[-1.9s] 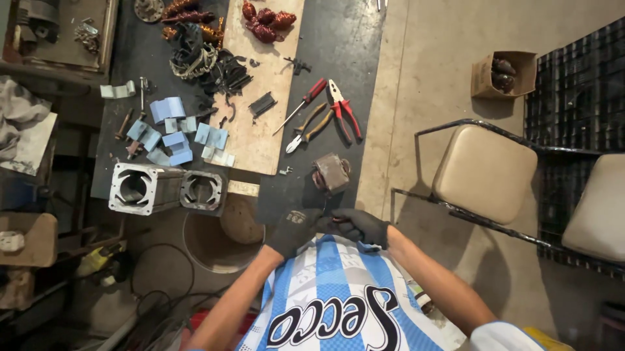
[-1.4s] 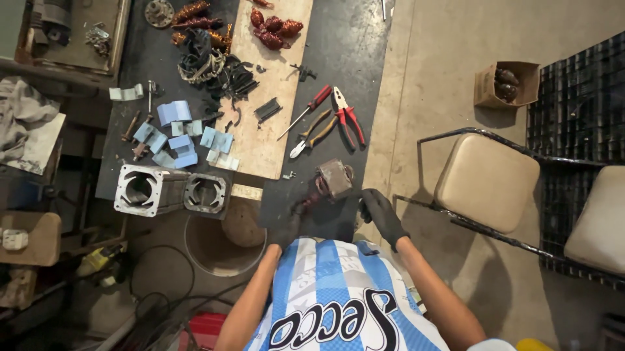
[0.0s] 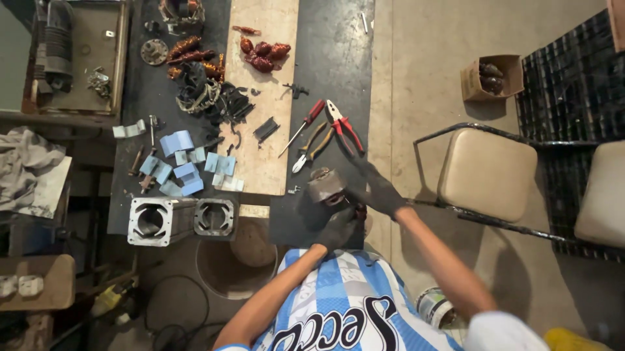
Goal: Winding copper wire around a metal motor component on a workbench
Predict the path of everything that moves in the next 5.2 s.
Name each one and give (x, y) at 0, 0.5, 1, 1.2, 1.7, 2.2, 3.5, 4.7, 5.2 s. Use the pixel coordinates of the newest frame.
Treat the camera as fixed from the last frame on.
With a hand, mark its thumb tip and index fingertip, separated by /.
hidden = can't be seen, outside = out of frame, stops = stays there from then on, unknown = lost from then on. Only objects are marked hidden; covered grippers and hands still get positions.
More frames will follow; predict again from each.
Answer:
small bundle of wound copper wire: (359, 212) (355, 208) (358, 199) (356, 193) (350, 192) (347, 193) (359, 215) (357, 205) (360, 205)
left hand: (361, 220)/(361, 214) (352, 225)/(339, 225) (304, 172)/(305, 168) (317, 161)/(314, 161) (319, 155)/(311, 157) (317, 169)/(314, 168) (317, 178)/(315, 181) (306, 187)/(308, 185) (321, 181)/(313, 183)
right hand: (345, 188)/(351, 160) (341, 213)/(348, 205) (347, 200)/(347, 207) (347, 191)/(352, 193) (339, 192)/(347, 188) (336, 194)/(334, 198) (350, 215)/(358, 209) (338, 197)/(347, 195) (343, 200)/(349, 204)

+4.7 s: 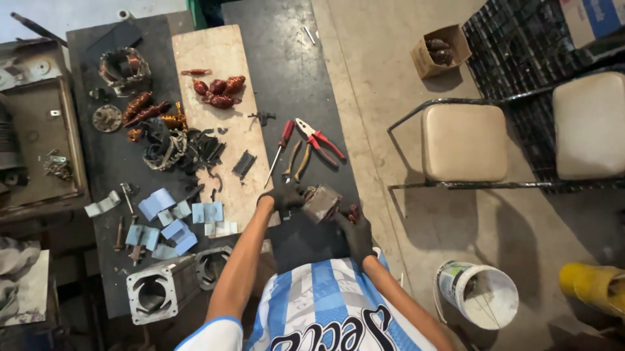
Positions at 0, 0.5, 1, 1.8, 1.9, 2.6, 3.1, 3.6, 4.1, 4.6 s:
left hand: (298, 207)/(299, 204) (311, 198)/(304, 202) (305, 183)/(306, 189) (298, 177)/(294, 181) (305, 196)/(307, 179) (300, 191)/(298, 199) (309, 202)/(308, 202) (311, 201)/(311, 198) (311, 198)/(309, 197) (303, 186)/(302, 187)
right hand: (333, 210)/(341, 205) (339, 211)/(345, 213) (339, 204)/(343, 210) (330, 208)/(334, 210) (329, 209)/(334, 213) (335, 211)/(337, 209) (327, 222)/(335, 219) (338, 211)/(345, 214) (330, 219)/(339, 218) (334, 207)/(338, 210)

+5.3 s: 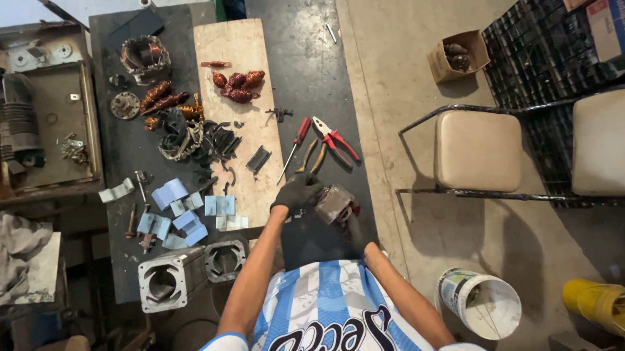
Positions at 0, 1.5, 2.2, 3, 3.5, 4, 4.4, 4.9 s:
left hand: (326, 186)/(322, 187) (325, 201)/(324, 202) (332, 199)/(330, 192) (327, 202)/(327, 195) (322, 204)/(325, 203) (317, 202)/(319, 196) (325, 189)/(320, 193) (314, 189)/(312, 192)
right hand: (344, 202)/(341, 213) (343, 219)/(353, 216) (344, 223)/(353, 214) (348, 214)/(358, 204) (348, 215)/(359, 206) (346, 205)/(349, 208) (341, 200)/(338, 206) (343, 208)/(345, 201)

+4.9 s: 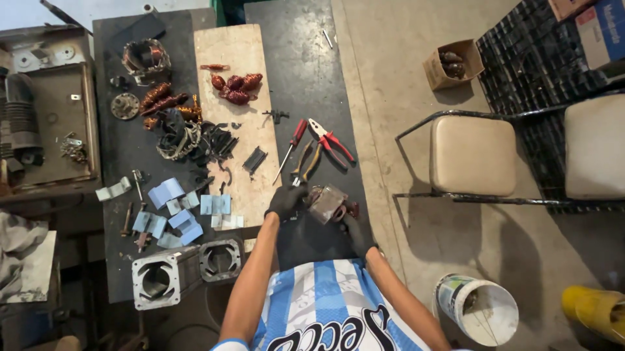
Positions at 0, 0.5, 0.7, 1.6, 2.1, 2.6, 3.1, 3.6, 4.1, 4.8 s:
left hand: (308, 192)/(307, 195) (316, 202)/(317, 199) (314, 204)/(316, 200) (314, 198)/(318, 198) (320, 203)/(321, 197) (319, 203)/(321, 195) (314, 209)/(312, 213) (317, 200)/(319, 194) stops
right hand: (337, 211)/(340, 204) (340, 220)/(342, 218) (335, 220)/(339, 216) (338, 213)/(346, 209) (338, 208)/(343, 208) (336, 208)/(342, 211) (335, 217)/(343, 215) (334, 215)/(343, 209) (336, 210)/(339, 213) (343, 212)/(348, 205)

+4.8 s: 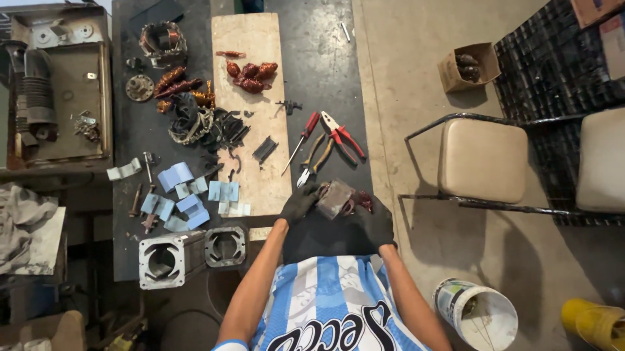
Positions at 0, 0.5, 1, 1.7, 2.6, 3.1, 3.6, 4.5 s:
left hand: (323, 191)/(325, 187) (321, 185)/(326, 181) (333, 184)/(330, 181) (329, 185)/(324, 184) (324, 181)/(318, 184) (321, 195)/(318, 192) stops
right hand: (352, 205)/(357, 199) (348, 205)/(354, 203) (333, 206)/(338, 205) (344, 212)/(348, 205) (353, 197)/(353, 201) (343, 209)/(349, 202) (354, 202)/(355, 200) (344, 203)/(354, 200)

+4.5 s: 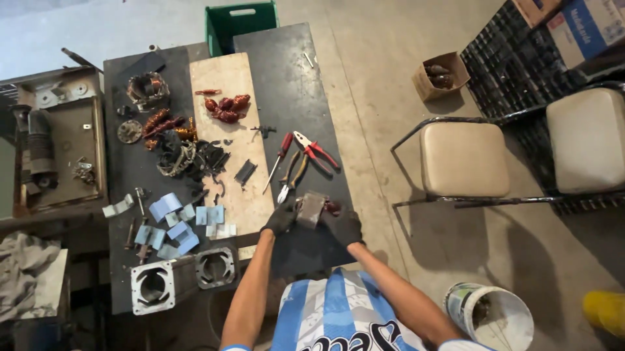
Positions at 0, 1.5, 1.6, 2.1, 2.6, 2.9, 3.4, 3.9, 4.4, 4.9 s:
metal motor stator with copper windings: (311, 210) (364, 226) stops
small bundle of wound copper wire: (333, 208) (492, 273) (524, 278) (545, 267) (523, 265) (513, 270) (521, 294) (513, 276) (514, 268) (538, 314)
left hand: (302, 207)/(304, 207) (502, 282)/(489, 244) (524, 290)/(515, 270) (552, 285)/(540, 271) (524, 263)/(522, 267) (533, 276)/(531, 270) (543, 291)/(540, 288) (533, 291)/(534, 276) (511, 282)/(505, 282) (517, 329)/(530, 323)
right hand: (320, 210)/(331, 207) (495, 270)/(474, 254) (518, 272)/(494, 257) (552, 285)/(554, 293) (538, 276)/(538, 276) (522, 274)/(521, 296) (522, 293)/(498, 283) (519, 285)/(521, 299) (537, 284)/(527, 300) (552, 331)/(528, 314)

